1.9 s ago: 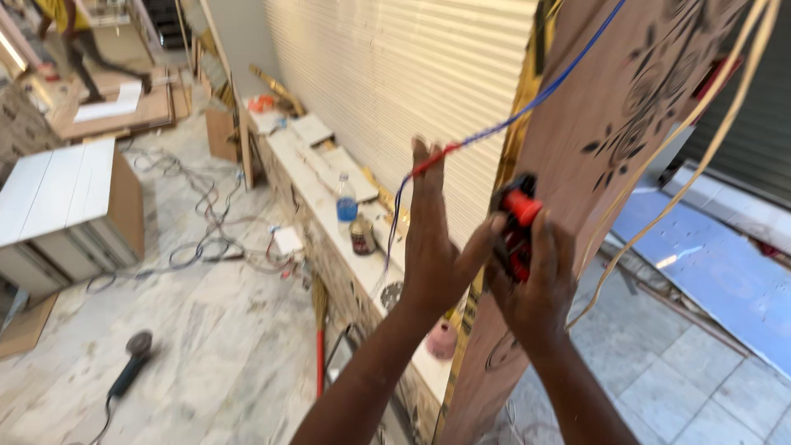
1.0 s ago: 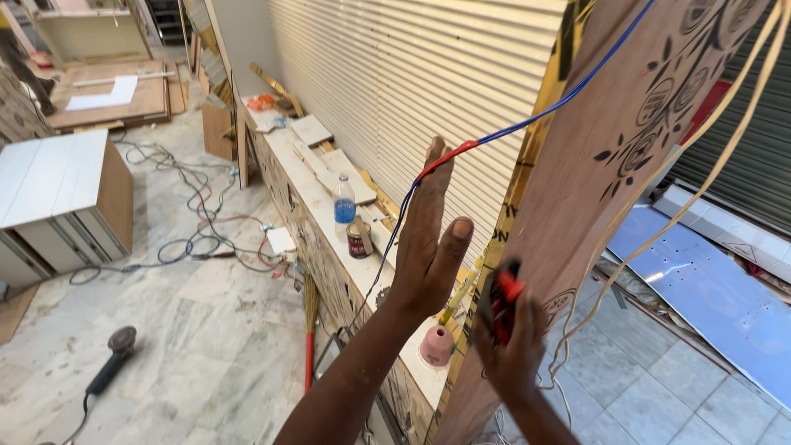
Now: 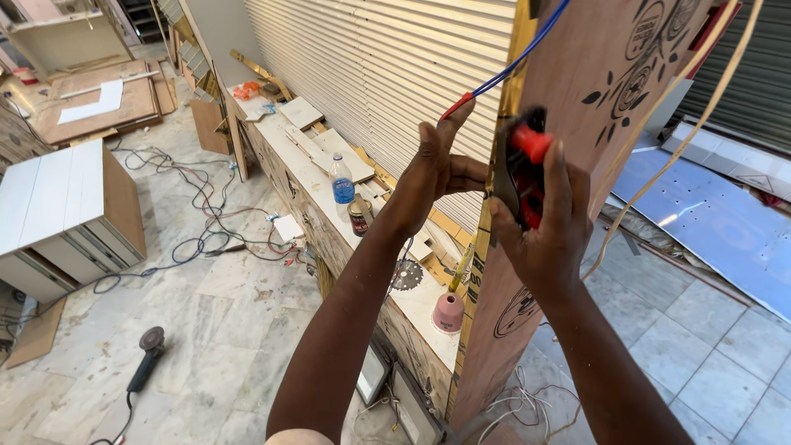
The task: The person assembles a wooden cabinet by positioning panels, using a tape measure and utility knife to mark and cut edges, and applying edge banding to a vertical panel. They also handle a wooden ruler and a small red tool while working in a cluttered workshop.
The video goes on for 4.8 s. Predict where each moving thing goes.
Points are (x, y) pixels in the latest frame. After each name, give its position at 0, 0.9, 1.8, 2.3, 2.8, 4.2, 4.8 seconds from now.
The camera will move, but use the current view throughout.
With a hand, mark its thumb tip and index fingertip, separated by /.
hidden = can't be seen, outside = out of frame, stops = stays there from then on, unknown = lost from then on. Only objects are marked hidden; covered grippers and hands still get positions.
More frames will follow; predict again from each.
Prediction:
red and black hand plane: (524, 171) (496, 278) (504, 223) (490, 289) (491, 292) (495, 280) (492, 288)
blue wire with red taped joint: (457, 105) (438, 123) (456, 125) (459, 128) (464, 130) (474, 136) (473, 136)
left hand: (421, 130)/(467, 104) (416, 128)/(471, 128) (415, 137)/(487, 138) (416, 143)/(487, 143) (418, 146)/(490, 148) (421, 157)/(494, 161) (421, 152)/(493, 156)
right hand: (496, 219)/(551, 176) (474, 291)/(515, 253) (483, 251)/(534, 213) (470, 304)/(510, 273) (472, 306)/(513, 273) (468, 296)/(514, 264) (468, 298)/(512, 271)

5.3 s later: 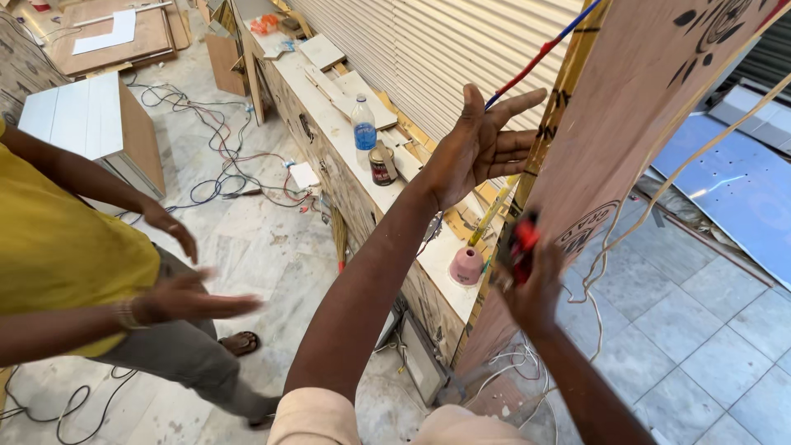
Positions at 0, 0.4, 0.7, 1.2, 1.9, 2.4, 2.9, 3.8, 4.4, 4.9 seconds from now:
red and black hand plane: (523, 248) (562, 163) (505, 283) (535, 238) (500, 366) (505, 364) (457, 368) (224, 253) (224, 253) hidden
blue wire with red taped joint: (525, 70) (535, 79) (535, 80) (533, 100) (563, 121) stops
left hand: (464, 91)/(538, 96) (468, 102)/(541, 128) (462, 117)/(530, 141) (465, 132)/(528, 150) (516, 247)/(502, 223) (488, 279)/(482, 262) (508, 273)/(491, 240) (493, 256)/(491, 247) (483, 269)/(485, 266) (476, 290)/(477, 286)
right hand: (499, 259)/(547, 232) (527, 210)/(593, 172) (482, 290)/(526, 259) (502, 256)/(554, 222) (503, 356)/(498, 350) (508, 355)/(490, 363) (459, 345)/(449, 351) (516, 273)/(517, 244) (502, 305)/(504, 269) (488, 330)/(493, 294)

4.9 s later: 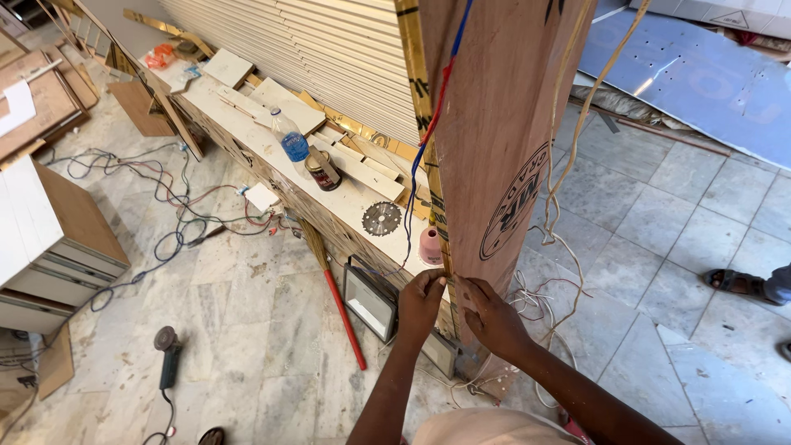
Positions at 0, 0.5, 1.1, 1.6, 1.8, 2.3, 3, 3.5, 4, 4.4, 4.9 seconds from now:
blue wire with red taped joint: (439, 105) (439, 105) (439, 105) (492, 110) (488, 106) (504, 61) stops
left hand: (442, 278)/(443, 273) (437, 252)/(440, 246) (428, 219)/(423, 197) (450, 208)/(448, 192) (470, 221)/(468, 200) (438, 159)/(416, 115) (437, 186)/(441, 181) (442, 251)/(440, 213) (435, 246)/(435, 205) (442, 219)/(440, 165) (422, 216)/(432, 161)
right hand: (466, 313)/(460, 276) (472, 310)/(460, 285) (450, 218)/(452, 175) (462, 210)/(463, 177) (486, 192)/(490, 162) (432, 141)/(442, 70) (421, 90)/(439, 40) (432, 155)/(449, 98) (423, 122)/(456, 79) (427, 132)/(454, 84) (428, 126)/(461, 88)

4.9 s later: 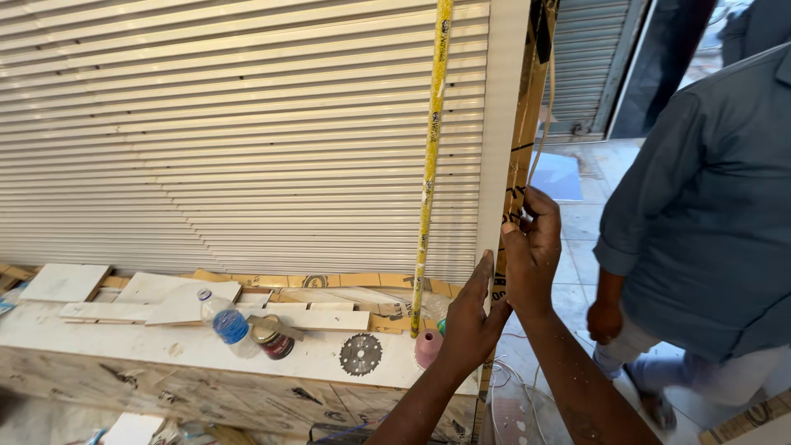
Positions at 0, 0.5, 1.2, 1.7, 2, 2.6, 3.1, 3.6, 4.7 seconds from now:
blue wire with red taped joint: (526, 170) (526, 170) (526, 170) (526, 170) (526, 170) (526, 170) (526, 170) (440, 381) outside
left hand: (513, 298)/(487, 255) (507, 296)/(485, 251) (509, 256)/(489, 211) (520, 135)/(508, 81) (516, 170)/(506, 150) (499, 277)/(491, 276) (488, 328)/(483, 329) (417, 377)/(437, 386) outside
right hand: (511, 222)/(526, 190) (513, 219)/(526, 189) (518, 176)/(531, 147) (534, 74)/(547, 42) (524, 141)/(537, 111) (499, 262)/(518, 251) (491, 316)/(507, 305) outside/(437, 413) outside

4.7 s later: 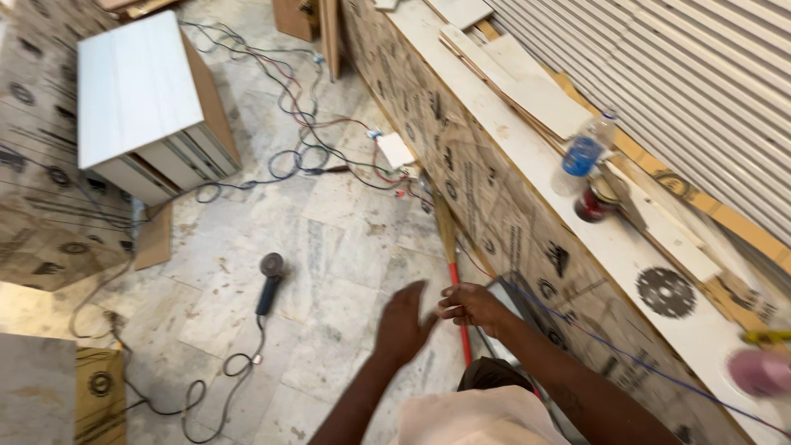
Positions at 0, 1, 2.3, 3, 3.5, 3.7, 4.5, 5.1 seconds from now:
left hand: (453, 318)/(442, 293) (375, 184)/(371, 197) (391, 79)/(403, 105) (375, 57)/(382, 74) (385, 49)/(388, 65) (384, 43)/(388, 58) outside outside
right hand: (449, 293)/(443, 295) (416, 153)/(413, 160) (531, 172)/(526, 175) (436, 93)/(441, 78) (414, 69)/(416, 62) (406, 64)/(409, 58) (344, 12)/(344, 9) outside

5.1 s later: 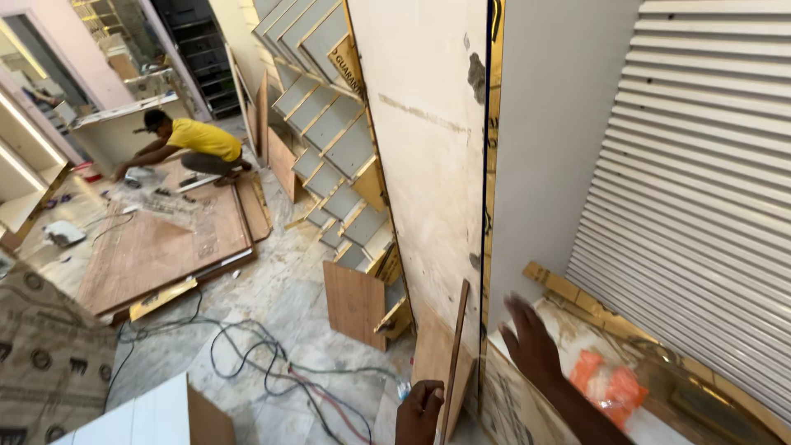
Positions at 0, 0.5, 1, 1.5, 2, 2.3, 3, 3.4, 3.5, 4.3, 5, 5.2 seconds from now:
thin brown wooden strip: (456, 358) (456, 358) (456, 358) (456, 358) (456, 358) (456, 358) (456, 358) (456, 358) (456, 358) (456, 358) (444, 348) (425, 343)
left hand: (438, 390)/(439, 388) (474, 229)/(468, 208) (484, 115)/(481, 78) (485, 122)/(481, 86) (486, 127)/(478, 90) (483, 128)/(472, 92) (490, 228)/(470, 180) (482, 258)/(466, 218) (481, 263)/(463, 225) (475, 304)/(464, 294) (454, 287)/(452, 286) (444, 280)/(443, 276)
right hand: (501, 325)/(509, 300) (487, 196)/(505, 162) (483, 150)/(506, 110) (488, 35)/outside outside (488, 90)/(496, 68) (481, 278)/(489, 250) (480, 302)/(489, 276) (479, 307)/(489, 281) (466, 346)/(484, 338) (476, 343)/(484, 336) (480, 341)/(485, 333)

